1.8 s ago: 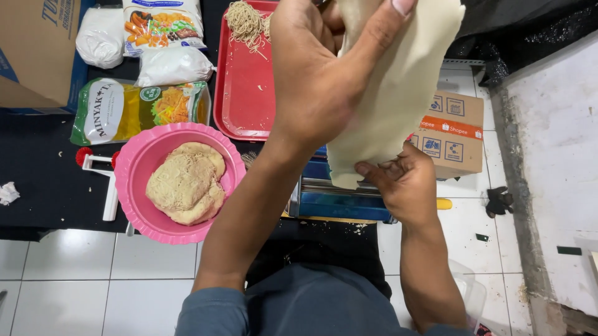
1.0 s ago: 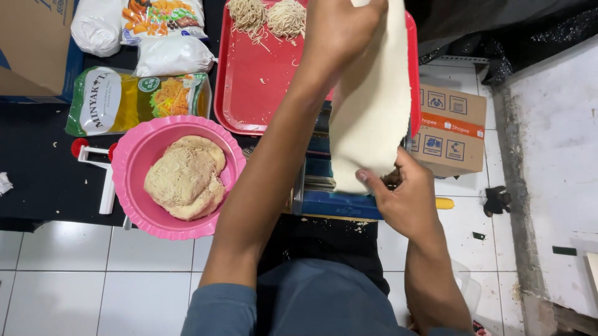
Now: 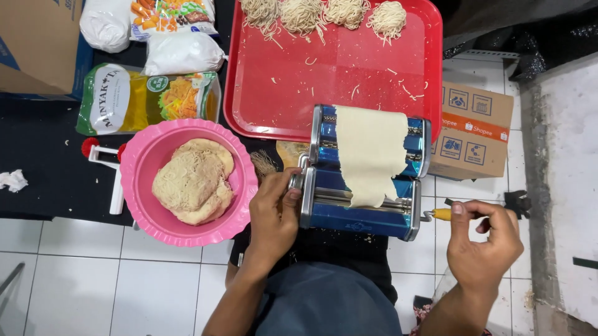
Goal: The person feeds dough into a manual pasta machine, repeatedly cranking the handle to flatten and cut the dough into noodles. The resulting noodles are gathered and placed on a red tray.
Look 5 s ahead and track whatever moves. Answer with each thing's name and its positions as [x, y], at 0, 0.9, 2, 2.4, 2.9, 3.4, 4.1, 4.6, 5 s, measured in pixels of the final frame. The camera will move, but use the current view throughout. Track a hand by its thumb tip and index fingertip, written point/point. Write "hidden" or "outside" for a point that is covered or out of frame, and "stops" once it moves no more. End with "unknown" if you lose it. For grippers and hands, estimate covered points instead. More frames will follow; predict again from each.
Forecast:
left hand: [295, 187]/[301, 170] [312, 177]/[308, 147] [286, 191]/[302, 168] [292, 192]/[302, 169] stops
right hand: [459, 203]/[463, 208] [444, 270]/[448, 269] [510, 195]/[515, 192] [456, 177]/[461, 184] [435, 214]/[436, 224] [484, 292]/[489, 282] [466, 172]/[468, 183] [460, 175]/[458, 178] [459, 176]/[458, 179]

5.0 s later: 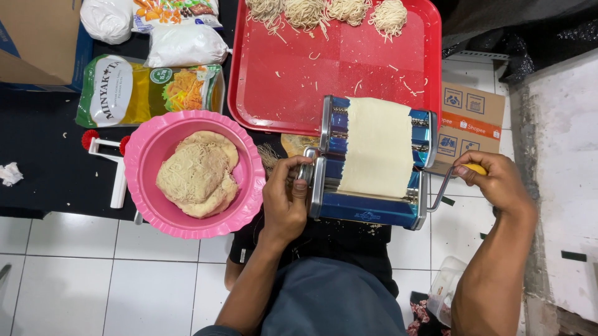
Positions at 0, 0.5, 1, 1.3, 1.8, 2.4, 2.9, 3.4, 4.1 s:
flat dough sheet: [378, 147] [378, 147] [378, 147] [378, 147] [378, 147] [378, 147] [378, 147] [378, 147] [380, 245]
left hand: [303, 178]/[308, 162] [293, 184]/[309, 155] [318, 180]/[312, 144] [320, 180]/[315, 144] [317, 180]/[314, 143] [318, 182]/[315, 144] [323, 184]/[319, 145] [331, 221]/[324, 218] [360, 231]/[336, 246]
right hand: [456, 170]/[456, 173] [453, 171]/[452, 174] [437, 231]/[440, 244] [501, 256]/[508, 251] [444, 250]/[449, 264] [434, 219]/[433, 227] [469, 171]/[473, 167] [495, 279]/[493, 270] [438, 202]/[429, 206]

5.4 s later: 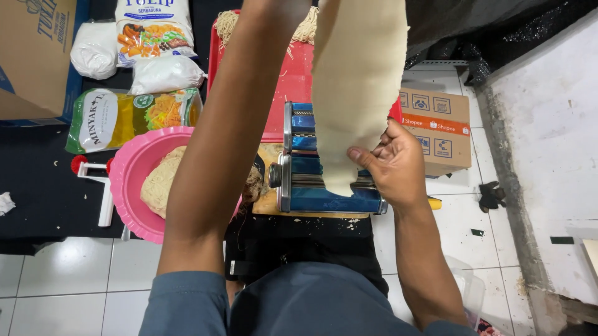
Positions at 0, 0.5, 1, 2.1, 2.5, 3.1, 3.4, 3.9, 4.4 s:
flat dough sheet: [358, 84] [352, 88] [337, 110] [337, 128] [340, 133] stops
right hand: [346, 147]/[358, 124] [345, 151]/[357, 127] [347, 152]/[372, 137] [339, 169]/[346, 151] [365, 172]/[373, 157] [460, 267]/[448, 253] [443, 150]/[453, 149] [466, 260]/[463, 246] [411, 229]/[411, 241]

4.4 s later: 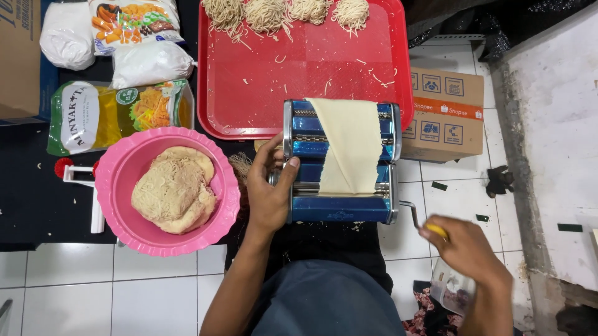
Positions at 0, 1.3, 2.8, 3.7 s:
left hand: [295, 159]/[285, 134] [298, 162]/[285, 134] [296, 163]/[284, 134] [277, 209]/[272, 194]
right hand: [422, 230]/[421, 242] [417, 175]/[415, 171] [418, 223]/[416, 224] [479, 253]/[477, 245]

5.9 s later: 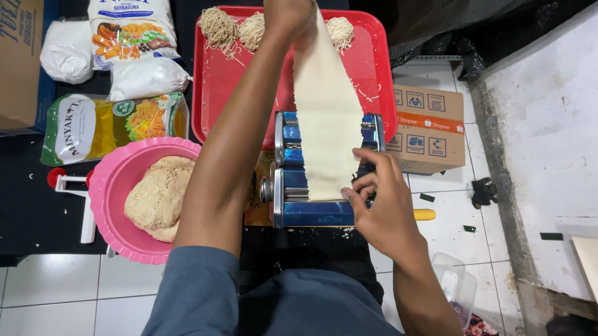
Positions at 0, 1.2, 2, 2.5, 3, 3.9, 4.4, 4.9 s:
flat dough sheet: [327, 112] [324, 140] stops
right hand: [350, 190]/[356, 153] [408, 215]/[408, 221] [396, 200]/[402, 210] [421, 258]/[435, 267] [433, 162]/[442, 159] [413, 247]/[417, 256] [400, 216]/[401, 219] [401, 177]/[407, 181]

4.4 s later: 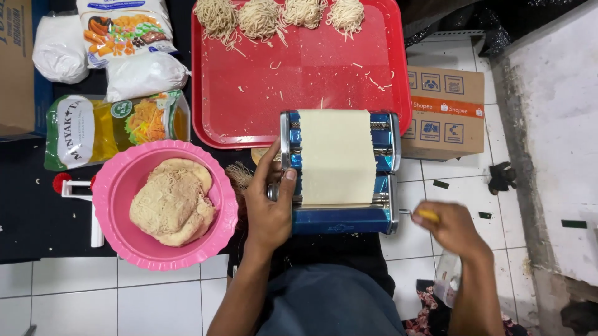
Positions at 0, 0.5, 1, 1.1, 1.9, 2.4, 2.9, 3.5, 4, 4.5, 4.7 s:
flat dough sheet: [337, 157] [337, 157] [337, 157] [337, 157] [337, 157] [321, 207] hidden hidden [345, 275] [348, 181] [346, 183]
left hand: [291, 172]/[279, 140] [292, 170]/[280, 139] [292, 171]/[279, 140] [291, 173]/[279, 141] [289, 172]/[277, 141] [317, 236]/[306, 246] [324, 225]/[323, 232] [308, 227]/[308, 233] [362, 288]/[363, 281] [354, 109]/[356, 100] [340, 104]/[339, 92]
right hand: [416, 218]/[416, 221] [418, 175]/[424, 180] [431, 163]/[431, 159] [412, 202]/[422, 209] [483, 254]/[483, 265] [423, 240]/[436, 250] [452, 154]/[453, 156] [413, 220]/[420, 206] [360, 285]/[351, 261] [373, 117]/[378, 142] [365, 118]/[372, 131]

